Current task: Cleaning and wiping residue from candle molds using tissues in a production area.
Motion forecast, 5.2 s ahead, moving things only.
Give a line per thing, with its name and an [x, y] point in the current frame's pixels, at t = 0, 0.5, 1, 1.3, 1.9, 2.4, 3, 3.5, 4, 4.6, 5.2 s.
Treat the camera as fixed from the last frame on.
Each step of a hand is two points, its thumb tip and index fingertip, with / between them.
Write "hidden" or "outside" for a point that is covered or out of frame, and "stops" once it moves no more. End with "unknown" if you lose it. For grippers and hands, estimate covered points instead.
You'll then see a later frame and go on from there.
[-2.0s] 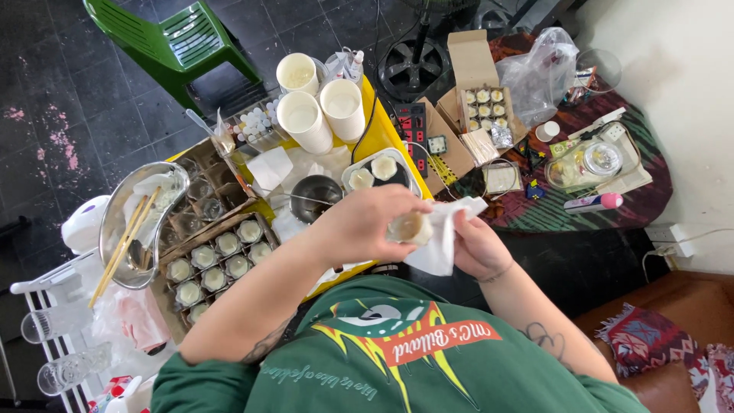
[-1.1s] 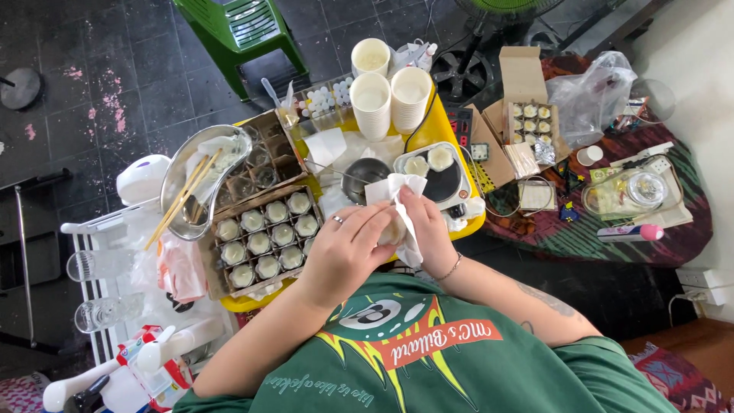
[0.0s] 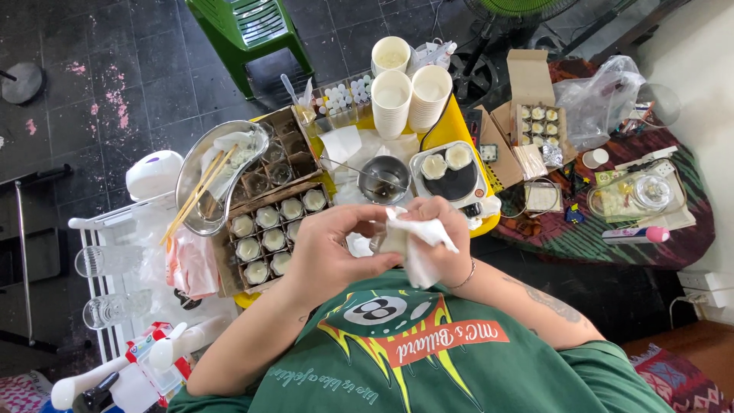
fluted glass candle mold with white wax: [392, 240] [377, 232] [375, 232] [375, 232] [377, 243] [384, 236] [389, 234] [381, 239] [388, 244] [383, 245] [397, 252]
white tissue: [422, 243] [426, 243] [408, 247] [413, 255] [423, 255] [435, 260] [419, 251] [414, 262] [425, 255] [424, 274] [431, 278]
left hand: [392, 260]/[385, 213] [361, 243]/[376, 204] [366, 249]/[374, 205] [364, 243]/[376, 207] [354, 255]/[380, 211] [371, 250]/[382, 208] [380, 257]/[383, 205] [362, 254]/[378, 208] [377, 268]/[382, 214] [362, 261]/[380, 213] [385, 278]/[391, 223]
right hand: [404, 233]/[415, 222] [401, 244]/[408, 205] [403, 241]/[402, 218] [401, 258]/[412, 229] [418, 259]/[424, 223] [413, 266]/[432, 234] [423, 235]/[425, 197] [421, 247]/[418, 220] [413, 252]/[424, 227] [424, 245]/[414, 224] [417, 255]/[419, 239]

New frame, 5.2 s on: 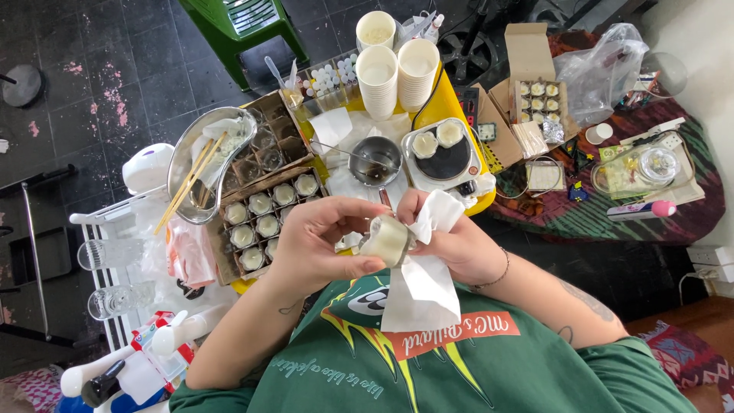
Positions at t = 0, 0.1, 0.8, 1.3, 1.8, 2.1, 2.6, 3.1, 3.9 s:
fluted glass candle mold with white wax: [388, 241] [387, 243] [385, 244] [360, 218] [373, 218] [356, 242] [396, 213] [404, 206] hidden
white tissue: [424, 266] [427, 266] [420, 261] [422, 205] [430, 237] [441, 225] [439, 194] [439, 203] [535, 234]
left hand: [376, 268]/[381, 212] [375, 270]/[383, 216] [371, 268]/[382, 214] [338, 227]/[359, 188] [357, 237]/[370, 190] [327, 258]/[358, 207] [401, 237]/[396, 197] [410, 220]/[411, 184] [479, 171]/[496, 160]
right hand: [409, 244]/[410, 228] [410, 248]/[413, 231] [412, 231]/[407, 219] [427, 186]/[430, 173] [411, 228]/[403, 206] [435, 210]/[441, 203] [437, 185]/[412, 171] [450, 195]/[435, 191] [557, 208]/[538, 202]

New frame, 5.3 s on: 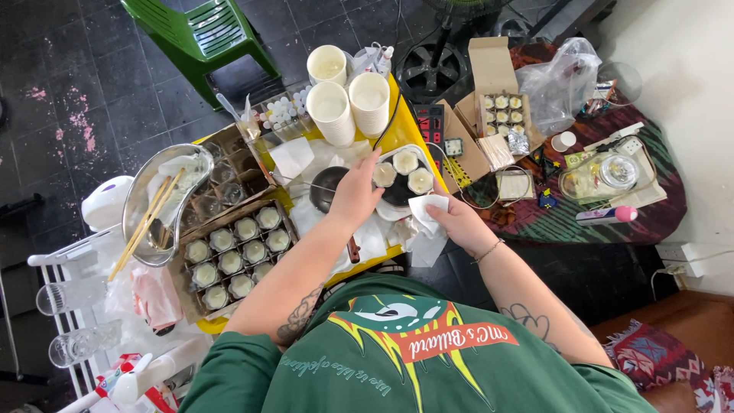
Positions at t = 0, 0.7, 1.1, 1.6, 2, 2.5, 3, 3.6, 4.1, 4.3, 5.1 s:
fluted glass candle mold with white wax: [268, 217] [268, 217] [268, 217] [268, 217] [268, 210] [272, 211] [258, 214] [281, 218] [313, 198] [317, 194] [314, 190]
white tissue: [427, 225] [436, 237] [412, 234] [416, 238] [419, 235] [417, 236] [398, 234] [356, 251] [362, 257] [363, 255] [358, 244]
left hand: [382, 192]/[378, 150] [302, 214]/[299, 197] [275, 222]/[252, 214] [285, 221]/[257, 212] [280, 222]/[256, 212] [286, 220]/[261, 213] [256, 220]/[251, 214] [267, 213]/[283, 193] [323, 209]/[313, 188] [326, 206]/[316, 185] [305, 184]/[308, 180]
right hand: [427, 208]/[421, 191] [440, 215]/[428, 203] [421, 212]/[413, 206] [425, 217]/[416, 209] [429, 217]/[420, 210] [426, 215]/[417, 211] [405, 211]/[395, 208] [349, 238]/[338, 227] [340, 231]/[329, 179] [341, 226]/[332, 175] [345, 222]/[335, 171]

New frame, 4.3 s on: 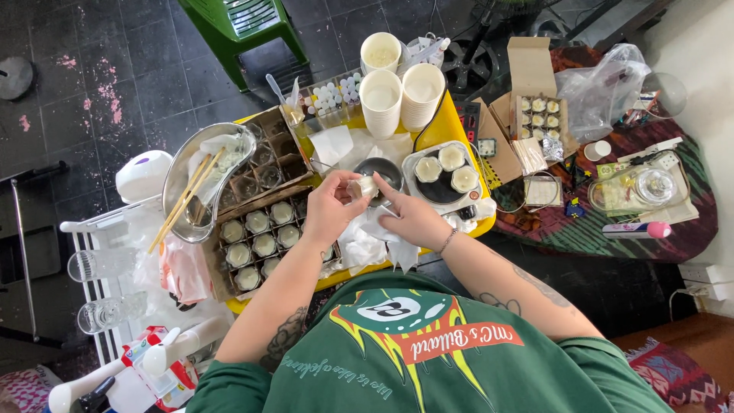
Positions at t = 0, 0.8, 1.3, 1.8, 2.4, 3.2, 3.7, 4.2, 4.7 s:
white tissue: [401, 252] [398, 241] hidden hidden [398, 208] [390, 227] [387, 218] hidden hidden
left hand: [368, 201]/[359, 180] [348, 178]/[350, 174] [348, 170]/[350, 175] [344, 166]/[352, 174] [338, 169]/[352, 173] [349, 181]/[351, 161] [359, 182]/[363, 161] [346, 180]/[351, 160] [342, 184]/[346, 165]
right hand: [381, 222]/[376, 171] [386, 218]/[380, 167] [397, 217]/[383, 171] [402, 211]/[373, 174] [400, 192]/[391, 180] [384, 210]/[377, 178] [388, 207]/[381, 177] [407, 225]/[387, 183] [417, 234]/[400, 192]

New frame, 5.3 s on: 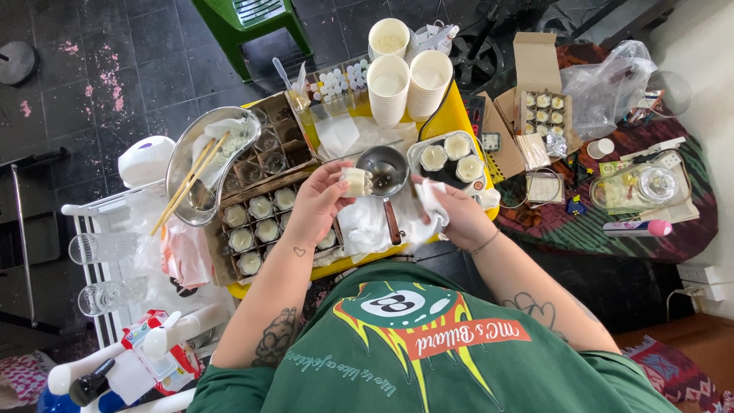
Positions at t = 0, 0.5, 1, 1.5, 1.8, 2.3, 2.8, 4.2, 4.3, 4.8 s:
fluted glass candle mold with white wax: [357, 182] [382, 209] [385, 214] [383, 216] [382, 218] [379, 220] hidden hidden hidden [370, 240]
white tissue: [428, 209] [409, 220] [409, 196] [405, 208] [409, 209] [425, 201] [389, 231] [389, 218] [389, 217] [402, 211]
left hand: [344, 183]/[348, 165] [371, 217]/[375, 187] [391, 227]/[383, 197] [401, 238]/[404, 215] [407, 240]/[407, 213] [359, 223]/[373, 196] [366, 213]/[383, 199] [380, 238]/[379, 208] [379, 239]/[379, 212] [379, 250]/[374, 206]
right hand: [432, 188]/[414, 180] [428, 173]/[399, 166] [449, 172]/[402, 176] [414, 205]/[400, 199] [417, 204]/[412, 193] [449, 186]/[447, 165] [406, 231]/[397, 211] [399, 210]/[387, 193] [398, 212]/[385, 198] [413, 208]/[396, 197]

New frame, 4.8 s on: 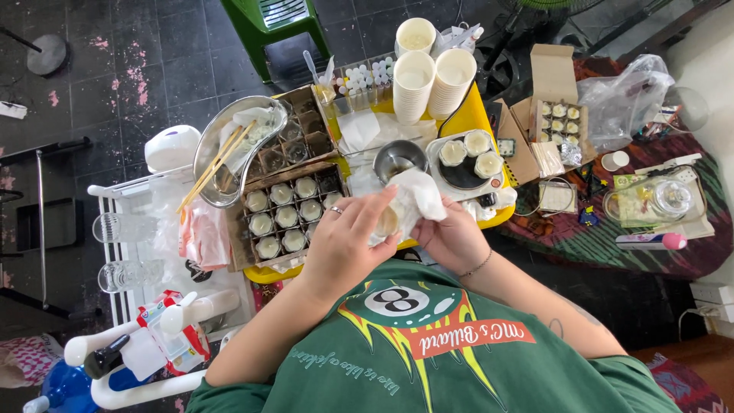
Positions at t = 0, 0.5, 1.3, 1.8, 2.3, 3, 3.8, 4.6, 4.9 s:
fluted glass candle mold with white wax: [387, 220] [395, 221] [423, 226] [428, 216] [423, 209] [433, 219] [429, 197] [422, 199] [416, 200]
white tissue: [416, 200] [406, 226] [421, 195] [434, 194] [434, 217] [440, 226] [445, 201] [441, 199] [435, 199]
left hand: [394, 232]/[393, 186] [409, 234]/[400, 188] [426, 244]/[436, 210] [438, 236]/[438, 194] [430, 221]/[429, 189] [437, 234]/[441, 201] [423, 207]/[425, 178] [426, 218]/[423, 181] [425, 221]/[418, 181]
right hand: [428, 197]/[411, 185] [414, 220]/[402, 216] [427, 204]/[399, 206] [438, 214]/[421, 205] [447, 222]/[445, 210] [447, 207]/[439, 193] [455, 212]/[443, 190] [442, 210]/[441, 203] [442, 190]/[436, 188]

